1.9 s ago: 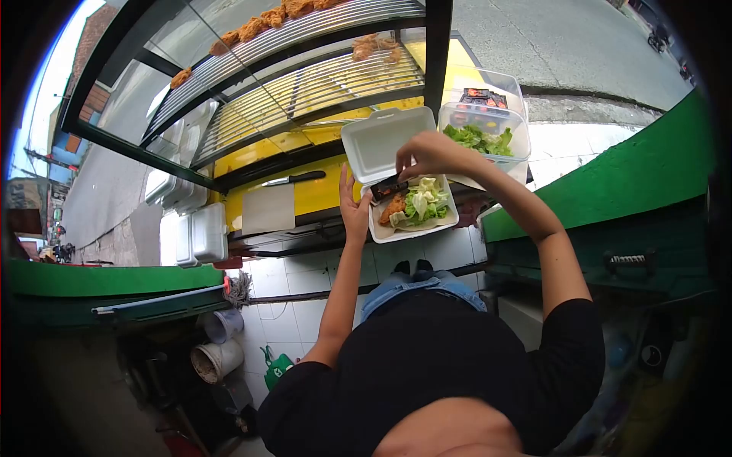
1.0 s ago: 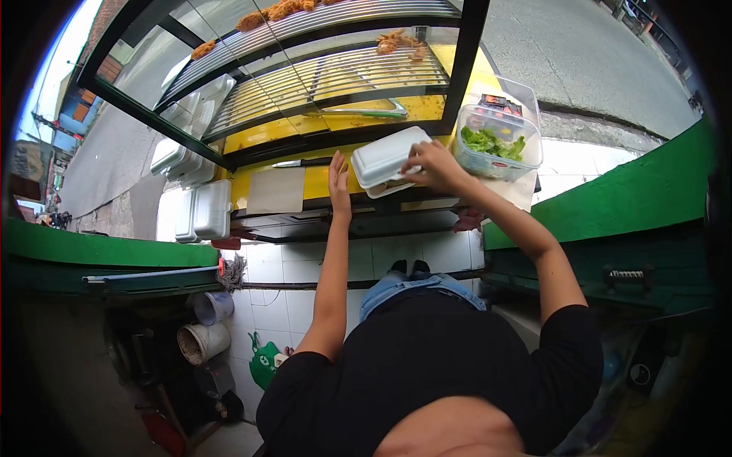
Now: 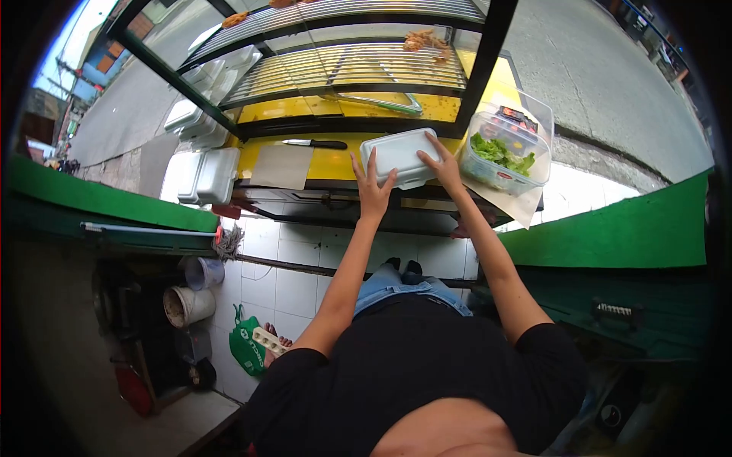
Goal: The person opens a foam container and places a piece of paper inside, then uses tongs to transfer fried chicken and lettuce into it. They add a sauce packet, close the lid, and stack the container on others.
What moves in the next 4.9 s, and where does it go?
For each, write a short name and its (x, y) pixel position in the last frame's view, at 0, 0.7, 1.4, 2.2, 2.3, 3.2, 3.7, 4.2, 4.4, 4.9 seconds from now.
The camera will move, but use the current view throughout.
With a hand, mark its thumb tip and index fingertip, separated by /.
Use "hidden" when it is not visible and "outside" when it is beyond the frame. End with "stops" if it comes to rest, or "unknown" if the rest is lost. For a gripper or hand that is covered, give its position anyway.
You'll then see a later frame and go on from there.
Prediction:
white foam container with food: (400, 158) (273, 228) (161, 234) (126, 154) (126, 148) (144, 117) (162, 119) (165, 113) (177, 142) (156, 134)
closed white foam container: (183, 114) (183, 114) (183, 114) (180, 109) (186, 107) (179, 136) (176, 150) (159, 146) (156, 120) (170, 108)
left hand: (396, 172)/(377, 149) (274, 238)/(250, 227) (167, 247)/(162, 242) (133, 165)/(132, 158) (133, 158)/(133, 150) (150, 119)/(156, 106) (166, 118)/(172, 107) (171, 122)/(176, 112) (177, 125)/(185, 115) (149, 131)/(169, 117)
right hand: (420, 154)/(427, 134) (306, 214)/(308, 190) (183, 223)/(183, 206) (190, 126)/(174, 123) (192, 125)/(180, 125) (183, 150)/(173, 151) (179, 166)/(171, 169) (160, 164)/(150, 165) (156, 142)/(146, 141) (169, 125)/(158, 125)

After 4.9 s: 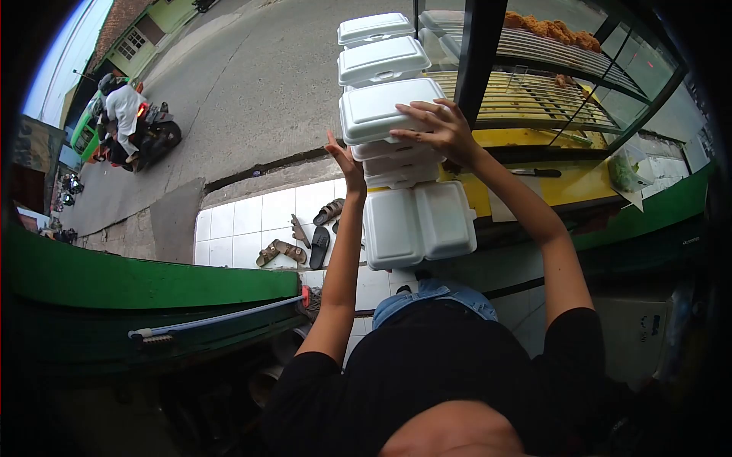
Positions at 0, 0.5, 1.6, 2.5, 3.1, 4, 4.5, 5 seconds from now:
empty white foam container: (419, 224) (419, 224) (415, 229) (417, 229) (418, 228) (478, 209) (477, 227) (479, 225)
brown paper sheet: (506, 206) (506, 206) (506, 206) (506, 206) (506, 206) (506, 206) (506, 206) (529, 198)
left hand: (323, 149)/(330, 131) (323, 160)/(329, 141) (393, 276)/(357, 233) (394, 274)/(355, 231) (396, 273)/(357, 231) (410, 264)/(372, 230) (458, 253)/(425, 208) (472, 229)/(429, 189)
right hand: (413, 138)/(391, 134) (408, 180)/(398, 165) (425, 271)/(392, 248) (416, 271)/(389, 246) (420, 264)/(396, 243) (495, 203)/(477, 193) (523, 215)/(526, 180) (528, 214)/(532, 191)

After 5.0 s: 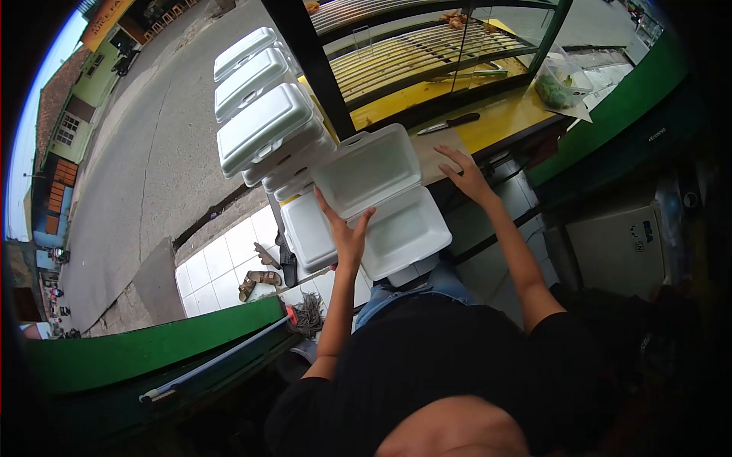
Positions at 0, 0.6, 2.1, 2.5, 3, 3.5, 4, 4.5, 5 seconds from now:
empty white foam container: (382, 203) (402, 184) (457, 133) (447, 132) (428, 137) (426, 133) (421, 138) stops
brown paper sheet: (438, 154) (433, 121) (455, 158) (444, 165) (437, 160) (439, 160) (432, 163) stops
left hand: (375, 210)/(314, 189) (402, 196)/(338, 204) (455, 159)/(437, 141) (418, 139)/(402, 131) (389, 142)/(378, 135) (430, 147)/(419, 133) (449, 170)/(434, 153) (443, 173)/(428, 153) (443, 175)/(426, 158)
right hand: (441, 171)/(438, 146) (464, 110)/(460, 111) (442, 137)/(440, 135) (446, 136)/(443, 135) (445, 131)/(440, 128) (436, 137)/(435, 135) (437, 142)/(436, 140) (444, 166)/(435, 151) (440, 176)/(424, 155)

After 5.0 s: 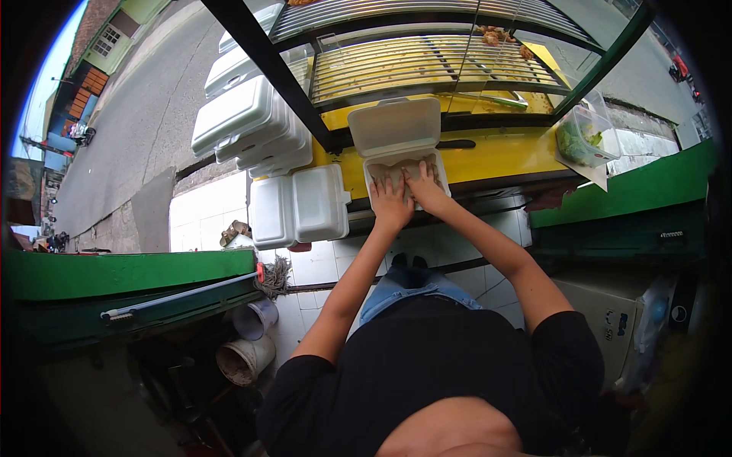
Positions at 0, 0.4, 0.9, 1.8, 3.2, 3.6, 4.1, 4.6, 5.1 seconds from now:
empty white foam container: (399, 153) (400, 152) (407, 152) (520, 160) hidden (495, 161) (506, 153) (489, 154) (486, 156)
brown paper sheet: (405, 177) (410, 181) (410, 183) (530, 191) hidden (503, 200) (507, 177) stops
sliding glass panel: (528, 55) (528, 55) (528, 55) (547, 41) (434, 25) (441, 28) stops
left hand: (411, 196)/(400, 174) (403, 189)/(390, 165) (400, 190)/(380, 150) (503, 182)/(486, 145) unknown
right hand: (411, 195)/(401, 170) (427, 180)/(425, 158) (430, 186)/(426, 163) (594, 82)/(591, 67) (492, 70)/(483, 45) (503, 183)/(492, 172) (495, 201)/(483, 183) (525, 110)/(523, 105) (488, 100)/(499, 78)

